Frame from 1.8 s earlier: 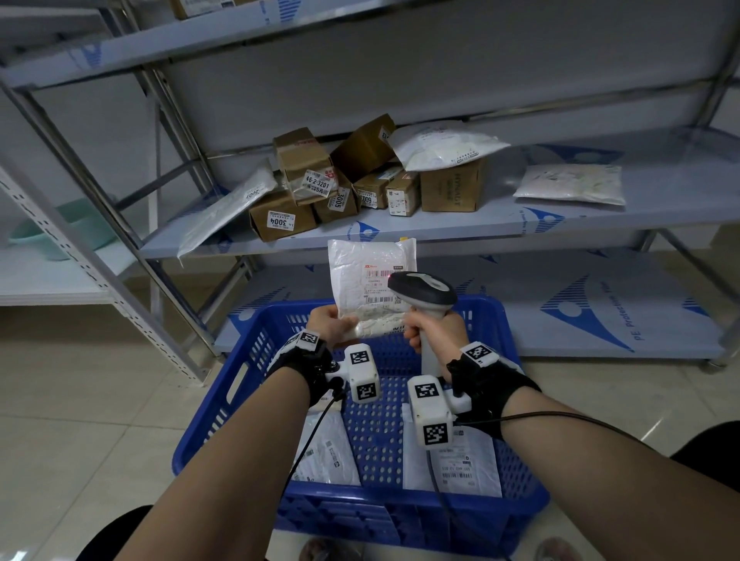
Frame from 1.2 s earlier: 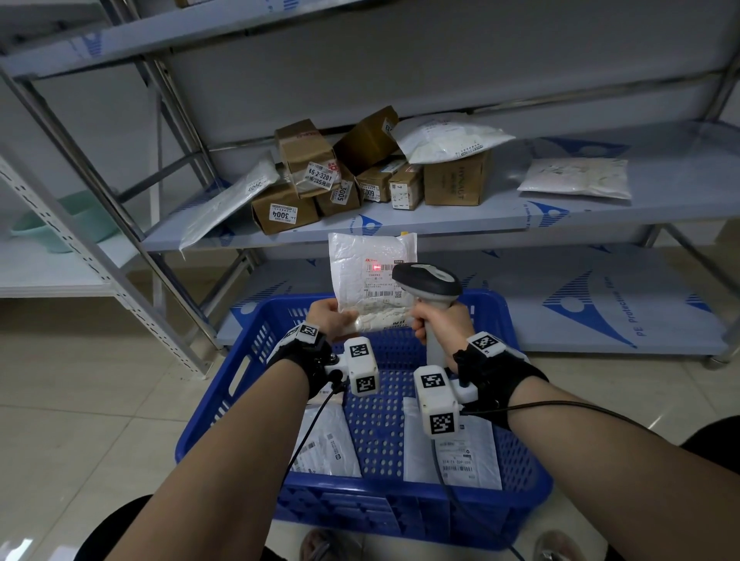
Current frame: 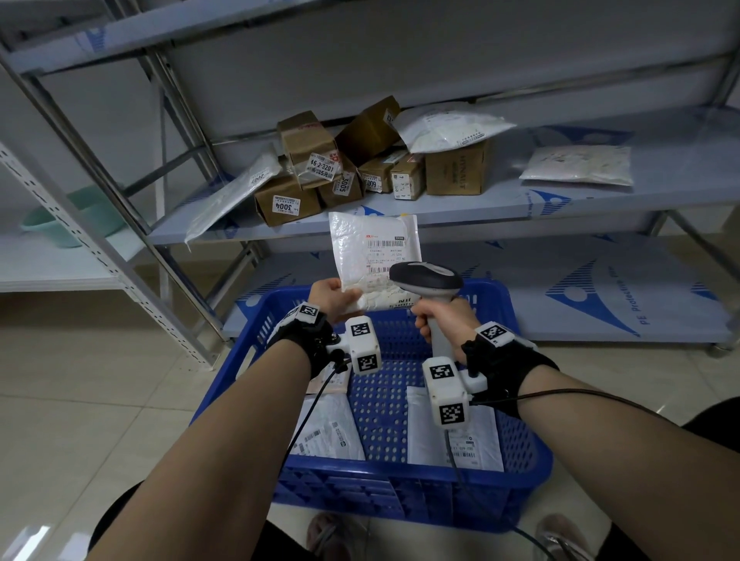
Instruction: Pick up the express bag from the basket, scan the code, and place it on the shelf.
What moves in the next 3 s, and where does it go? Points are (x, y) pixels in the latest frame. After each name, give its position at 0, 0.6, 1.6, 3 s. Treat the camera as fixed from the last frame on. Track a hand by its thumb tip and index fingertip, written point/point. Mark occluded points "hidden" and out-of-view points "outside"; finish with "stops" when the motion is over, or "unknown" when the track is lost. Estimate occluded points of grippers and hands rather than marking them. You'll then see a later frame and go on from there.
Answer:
handheld barcode scanner: (427, 282) (433, 278) (507, 174) (504, 173)
small white express bag: (376, 260) (372, 258) (374, 121) (439, 86)
left hand: (362, 291)/(357, 292) (357, 288)/(353, 290) (339, 180)/(350, 165) (417, 124)/(414, 111)
right hand: (413, 311)/(415, 317) (417, 302)/(416, 307) (476, 196)/(477, 202) (480, 192)/(481, 195)

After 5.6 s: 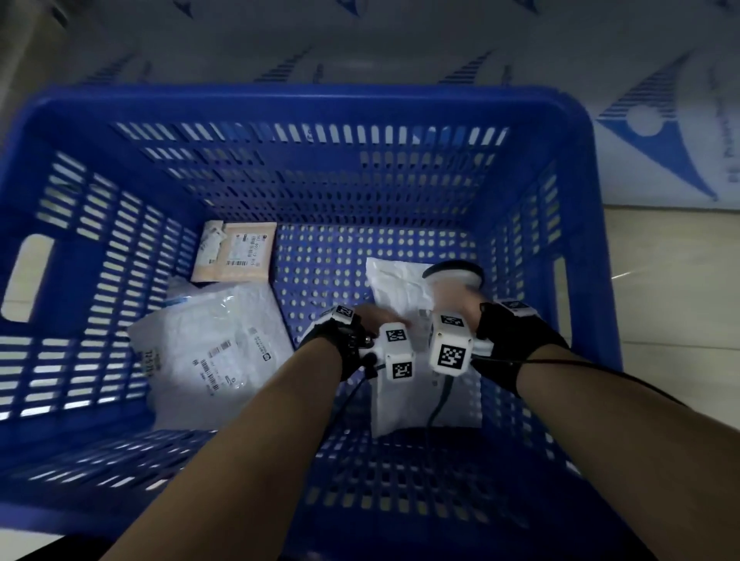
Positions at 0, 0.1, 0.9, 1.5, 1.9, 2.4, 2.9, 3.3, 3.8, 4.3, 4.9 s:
handheld barcode scanner: hidden (456, 266) (533, 114) (529, 104) (441, 158) (454, 159) (467, 160) (550, 53) hidden hidden hidden
large plump white express bag: (422, 347) (414, 321) (230, 149) (242, 89) (272, 97) (274, 89) (267, 77) (275, 48) outside hidden hidden
left hand: (414, 330)/(401, 331) (392, 311)/(384, 315) (90, 216)/(175, 195) (169, 208)/(160, 188) (199, 186)/(180, 177) (197, 178)/(179, 173) (180, 171)/(163, 164) (159, 150)/(150, 134) outside unknown

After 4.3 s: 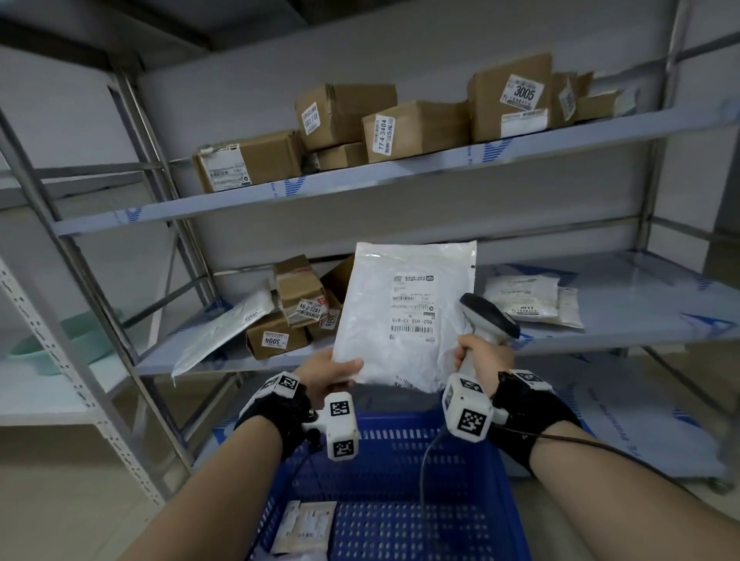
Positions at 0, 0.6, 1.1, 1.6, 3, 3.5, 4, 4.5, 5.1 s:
handheld barcode scanner: (489, 320) (528, 292) (530, 300) (475, 352) (370, 528) (393, 469) (404, 442) (423, 448) (403, 440)
large plump white express bag: (406, 316) (461, 251) (509, 273) (511, 281) stops
flat white padded express bag: outside outside outside outside outside (330, 499) (328, 486) (357, 476) (360, 464)
left hand: (364, 367)/(363, 365) (428, 262)/(435, 263) (457, 276)/(448, 264) (390, 375)/(395, 370) outside (311, 484)/(305, 489) (292, 457)/(282, 469) (316, 466)/(314, 466) (316, 454)/(316, 455)
right hand: (459, 345)/(459, 348) (499, 304)/(504, 310) (506, 316)/(516, 318) (456, 372)/(458, 377) (361, 543)/(363, 546) (380, 484)/(383, 491) (391, 457)/(393, 464) (410, 471)/(411, 475) (393, 466)/(397, 470)

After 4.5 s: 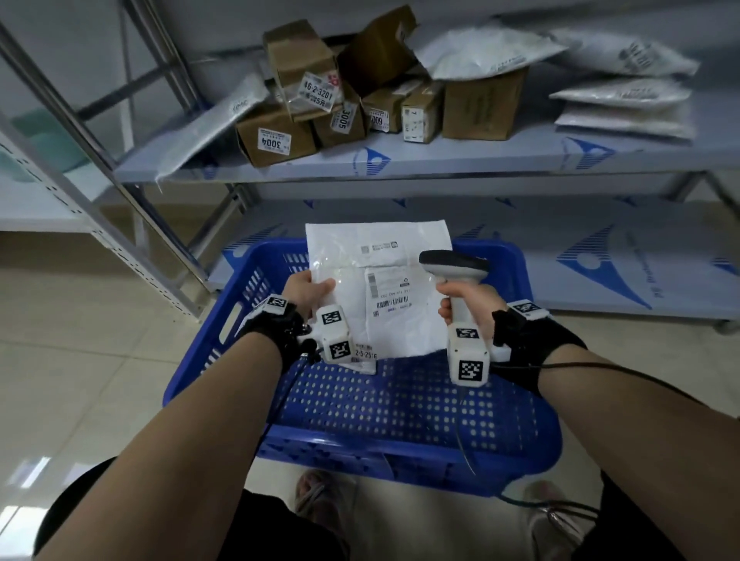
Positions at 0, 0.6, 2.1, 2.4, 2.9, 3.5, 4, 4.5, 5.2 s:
handheld barcode scanner: (454, 267) (434, 256) (419, 273) (420, 271) (424, 269) (424, 265) (451, 254) (447, 243) (437, 247)
flat white padded express bag: (378, 289) (383, 277) (357, 252) (355, 254) (356, 254) (357, 252) (377, 256) (376, 241) (358, 240)
left hand: (330, 281)/(328, 281) (330, 269)/(330, 270) (312, 250)/(311, 251) (312, 248)/(307, 249) (310, 248)/(306, 247) (311, 245)/(305, 244) (321, 237)/(318, 239) (364, 257)/(354, 274) (343, 278)/(332, 278)
right hand: (436, 289)/(437, 293) (418, 283)/(424, 286) (414, 306)/(415, 307) (414, 302)/(415, 304) (417, 301)/(418, 304) (416, 295)/(417, 297) (430, 275)/(432, 276) (427, 265)/(427, 267) (421, 271)/(422, 278)

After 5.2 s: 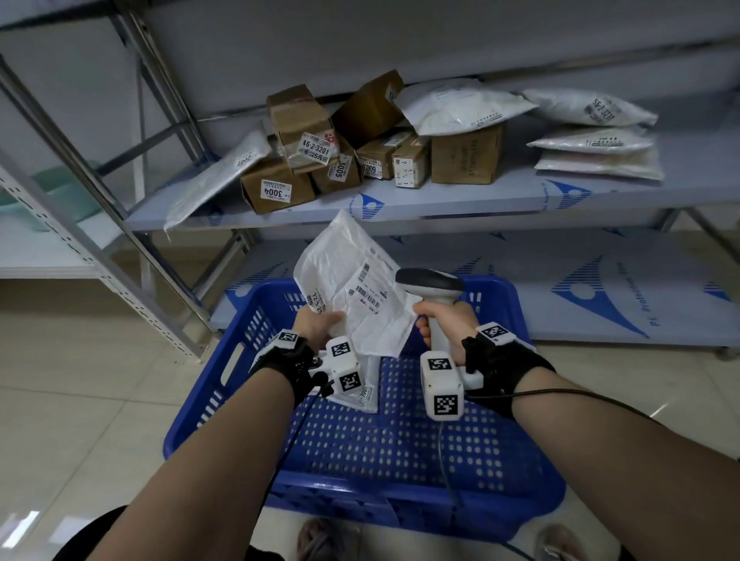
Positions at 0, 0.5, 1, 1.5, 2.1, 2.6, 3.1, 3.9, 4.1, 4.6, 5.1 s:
handheld barcode scanner: (430, 287) (416, 295) (412, 296) (415, 294) (414, 295) (447, 281) (484, 275) (430, 282) (415, 293) (413, 292) (419, 284)
flat white padded express bag: (354, 283) (353, 297) (354, 292) (356, 291) (354, 293) (377, 353) (389, 328) (380, 290) (380, 290) (383, 289) (386, 279)
left hand: (341, 318)/(331, 317) (318, 289)/(313, 290) (319, 288)/(315, 288) (321, 288)/(315, 288) (318, 286)/(314, 287) (364, 320)/(364, 318) (336, 297)/(338, 300) (340, 311)/(336, 309) (337, 305)/(331, 302) (337, 300)/(330, 297) (334, 292)/(329, 287)
right hand: (415, 309)/(417, 317) (406, 323)/(408, 329) (404, 325)/(405, 331) (405, 324)/(407, 330) (403, 325)/(405, 330) (422, 314)/(427, 316) (454, 299)/(460, 301) (411, 309)/(414, 309) (401, 319)/(405, 325) (400, 321)/(405, 329) (405, 312)/(409, 320)

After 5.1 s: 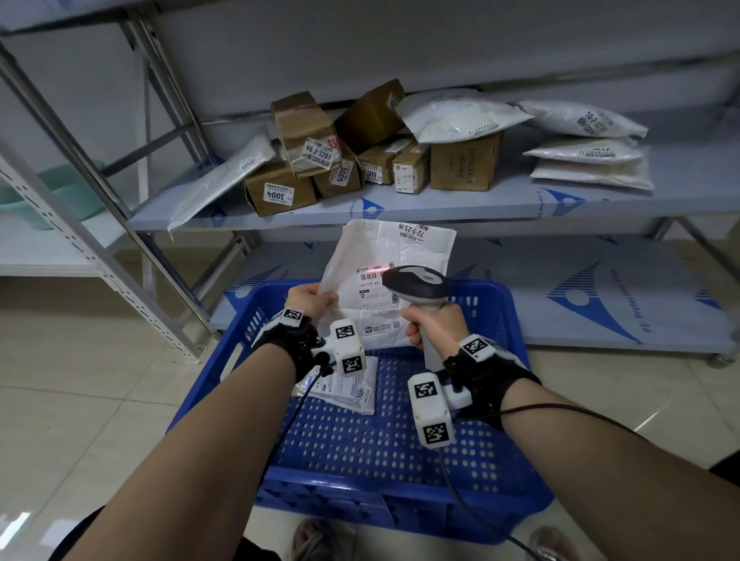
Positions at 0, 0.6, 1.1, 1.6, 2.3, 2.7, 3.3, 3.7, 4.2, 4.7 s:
handheld barcode scanner: (416, 287) (417, 285) (413, 285) (411, 273) (417, 266) (420, 268) (428, 278) (422, 268) (421, 271) (440, 233)
flat white padded express bag: (385, 282) (388, 269) (388, 267) (388, 248) (390, 239) (390, 240) (385, 239) (391, 249) (398, 248) (386, 221)
left hand: (334, 294)/(329, 289) (333, 284)/(334, 280) (330, 283)/(331, 277) (330, 270)/(334, 264) (328, 263)/(332, 257) (329, 261)/(331, 255) (326, 264)/(326, 258) (333, 269)/(336, 264) (338, 270)/(340, 266) (326, 243)/(325, 246)
right hand: (403, 314)/(406, 321) (403, 312)/(406, 323) (399, 313)/(402, 324) (398, 301)/(400, 313) (402, 296)/(404, 306) (403, 295)/(404, 306) (411, 303)/(414, 312) (405, 292)/(406, 303) (407, 298)/(410, 311) (417, 257)/(423, 266)

